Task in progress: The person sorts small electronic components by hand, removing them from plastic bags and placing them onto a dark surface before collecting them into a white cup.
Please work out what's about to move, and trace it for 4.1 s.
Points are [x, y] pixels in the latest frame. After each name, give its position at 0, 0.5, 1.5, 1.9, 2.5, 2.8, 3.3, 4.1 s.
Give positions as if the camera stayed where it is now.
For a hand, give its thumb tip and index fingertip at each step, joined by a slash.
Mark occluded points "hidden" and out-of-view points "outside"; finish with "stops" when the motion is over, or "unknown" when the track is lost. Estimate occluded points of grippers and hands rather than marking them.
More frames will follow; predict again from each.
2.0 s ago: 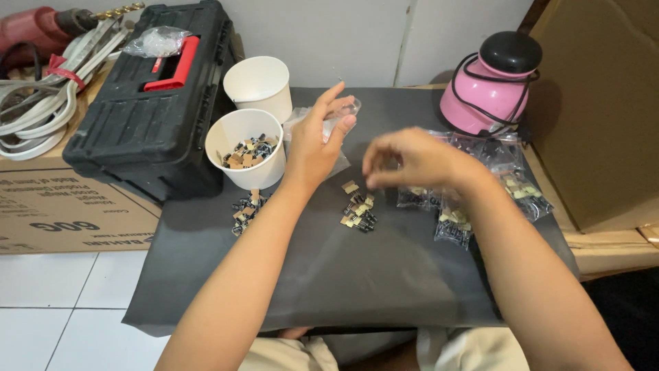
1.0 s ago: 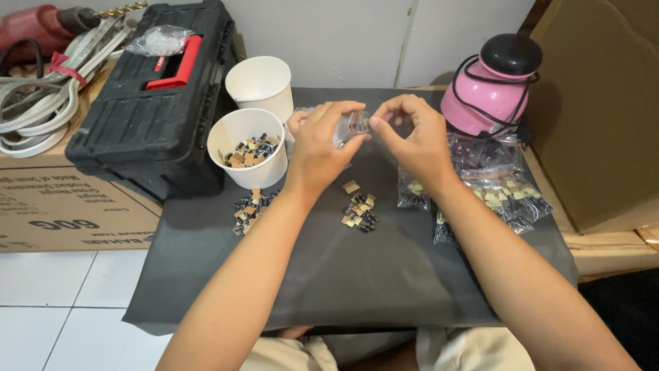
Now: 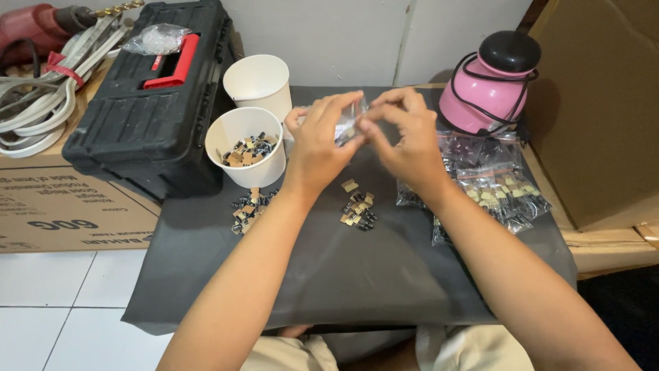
small clear zip bag: [351, 118] [356, 104] [361, 107] [354, 136] [334, 125] [333, 125] [333, 123] [357, 138]
small gold and black electronic component: [348, 133] [348, 131] [349, 128] [344, 129] [338, 131] [338, 131] [338, 130] [352, 150]
small gold and black electronic component: [352, 185] [352, 185] [352, 185] [352, 185] [353, 186] [353, 186] [352, 183] [368, 126]
left hand: [367, 133]/[358, 94] [365, 120]/[360, 111] [342, 113]/[368, 107] [348, 107]/[373, 121] [319, 92]/[345, 95] [318, 90]/[344, 95] [314, 90]/[344, 93] [360, 118]/[375, 123]
right hand: [364, 120]/[365, 121] [380, 104]/[377, 107] [383, 100]/[383, 107] [373, 115]/[369, 126] [357, 183]/[345, 183] [357, 191]/[352, 190] [353, 180]/[353, 179] [371, 115]/[373, 113]

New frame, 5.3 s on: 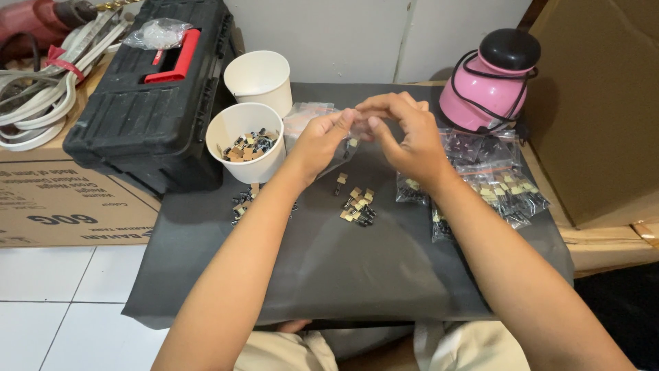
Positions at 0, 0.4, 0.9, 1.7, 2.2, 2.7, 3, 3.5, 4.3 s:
small clear zip bag: [353, 134] [354, 132] [362, 125] [367, 112] [366, 112] [368, 107] stops
small gold and black electronic component: [352, 144] [353, 143] [359, 140] [365, 121] [365, 120] [363, 115] [362, 113] [370, 121] [370, 119]
left hand: [361, 106]/[378, 113] [355, 102]/[374, 117] [366, 126]/[372, 105] [364, 135]/[356, 109] [361, 132]/[353, 107] [360, 128]/[354, 111] [359, 126]/[352, 105] [363, 134]/[357, 113] [358, 116]/[354, 113]
right hand: [368, 118]/[358, 109] [359, 135]/[355, 109] [364, 132]/[361, 102] [378, 110]/[379, 86] [379, 106]/[380, 84] [372, 116]/[382, 84] [372, 118]/[381, 85] [381, 109]/[382, 83] [386, 102]/[384, 79]

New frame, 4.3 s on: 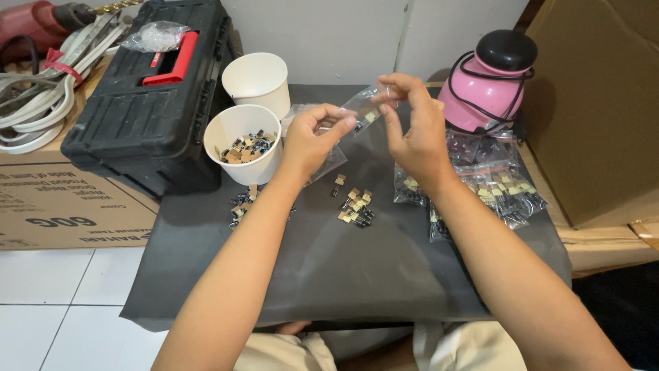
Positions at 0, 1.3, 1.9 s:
small clear zip bag: [366, 107] [368, 106] [355, 115]
small gold and black electronic component: [367, 120] [366, 120] [354, 135]
small gold and black electronic component: [372, 115] [370, 116] [357, 133]
left hand: [354, 117]/[351, 114] [367, 129]/[365, 125] [352, 138]/[348, 142]
right hand: [382, 103]/[380, 80] [384, 101]/[391, 80] [367, 116]/[368, 94]

